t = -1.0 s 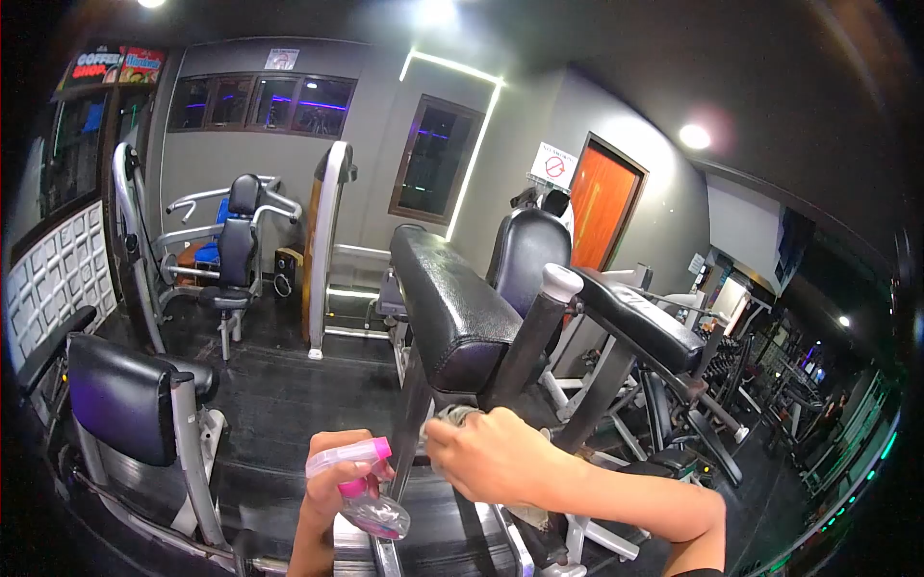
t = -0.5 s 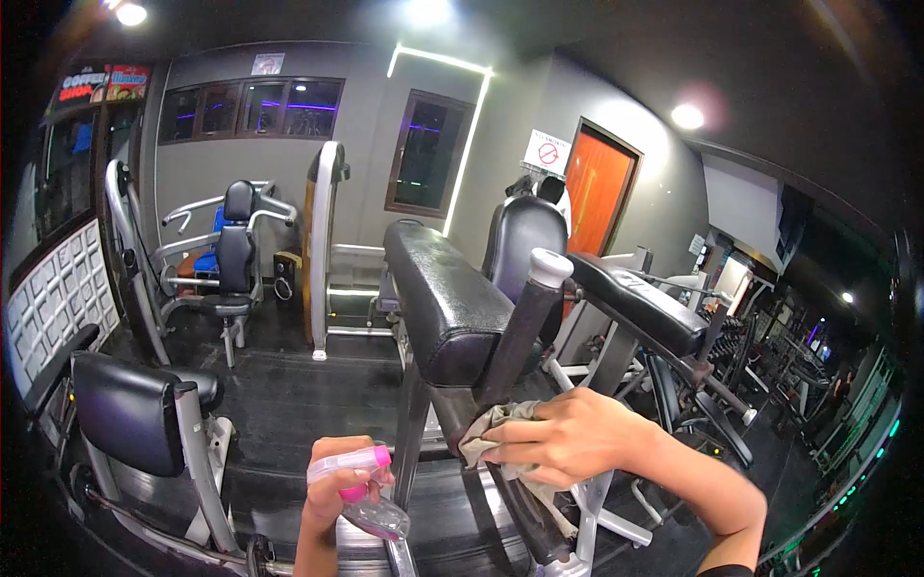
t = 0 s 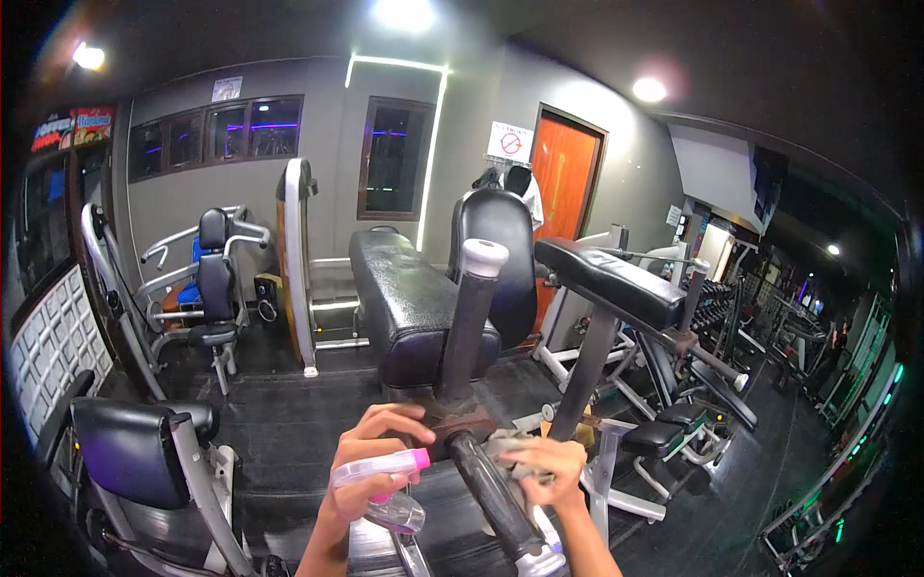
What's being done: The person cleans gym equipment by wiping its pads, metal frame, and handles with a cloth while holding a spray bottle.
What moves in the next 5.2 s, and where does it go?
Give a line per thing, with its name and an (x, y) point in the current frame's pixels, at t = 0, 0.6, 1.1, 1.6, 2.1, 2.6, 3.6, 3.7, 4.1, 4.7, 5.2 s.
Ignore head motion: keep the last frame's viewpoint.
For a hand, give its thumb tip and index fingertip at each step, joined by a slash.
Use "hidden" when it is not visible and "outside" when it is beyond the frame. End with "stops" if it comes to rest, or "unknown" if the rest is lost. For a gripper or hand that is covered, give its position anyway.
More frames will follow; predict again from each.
clear spray bottle with pink nozzle: (387, 501) (390, 492) (384, 492) (385, 494) (405, 500) (407, 517) (405, 507) (405, 509) (402, 511) (394, 511) (393, 508)
grey-beige cleaning cloth: (517, 459) (516, 467) (513, 483) (490, 504) (473, 471) (540, 576) outside (566, 575) (527, 573) outside (514, 568)
left hand: (400, 491)/(417, 474) (397, 475)/(414, 468) (396, 470)/(411, 468) (399, 473)/(414, 469) (406, 472)/(426, 462) (419, 472)/(437, 458) (414, 475)/(437, 460) (414, 477)/(437, 463) (413, 479)/(438, 463) (409, 482)/(429, 475) (414, 482)/(437, 467)
right hand: (519, 476)/(505, 453) (519, 454)/(505, 425) (517, 479)/(503, 445) (532, 523)/(488, 517) (480, 475)/(457, 465) outside/(516, 576) (577, 557)/(571, 525) (592, 552)/(587, 522) outside/(517, 560) (557, 569)/(534, 547) outside/(535, 556)

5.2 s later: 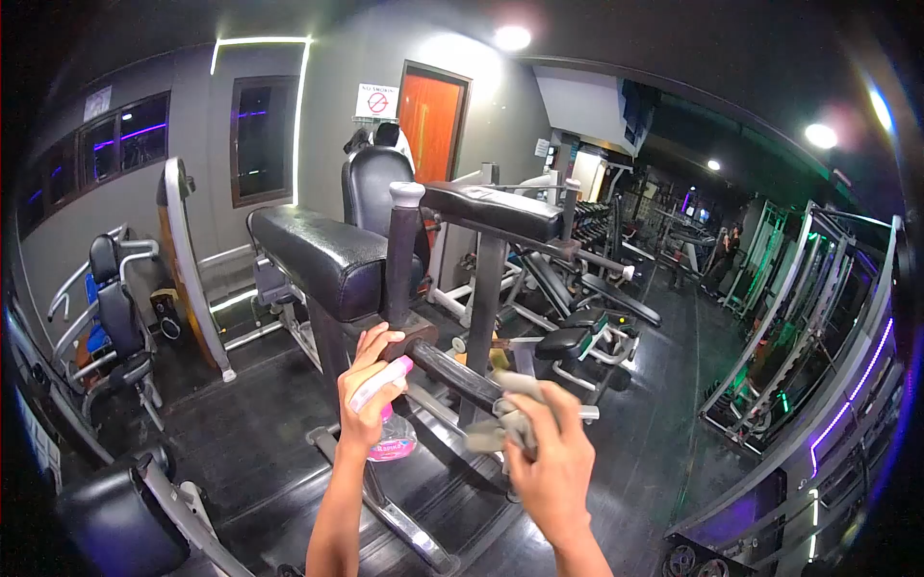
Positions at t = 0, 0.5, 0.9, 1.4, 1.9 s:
clear spray bottle with pink nozzle: (387, 421) (384, 424) (393, 427) (392, 431) (396, 440)
grey-beige cleaning cloth: (505, 420) (510, 449) (520, 452) (508, 455) (493, 469)
right hand: (510, 443)/(517, 399) (516, 480)/(500, 453) (530, 435)/(538, 409) (528, 428)/(539, 410) (507, 454)/(511, 436)

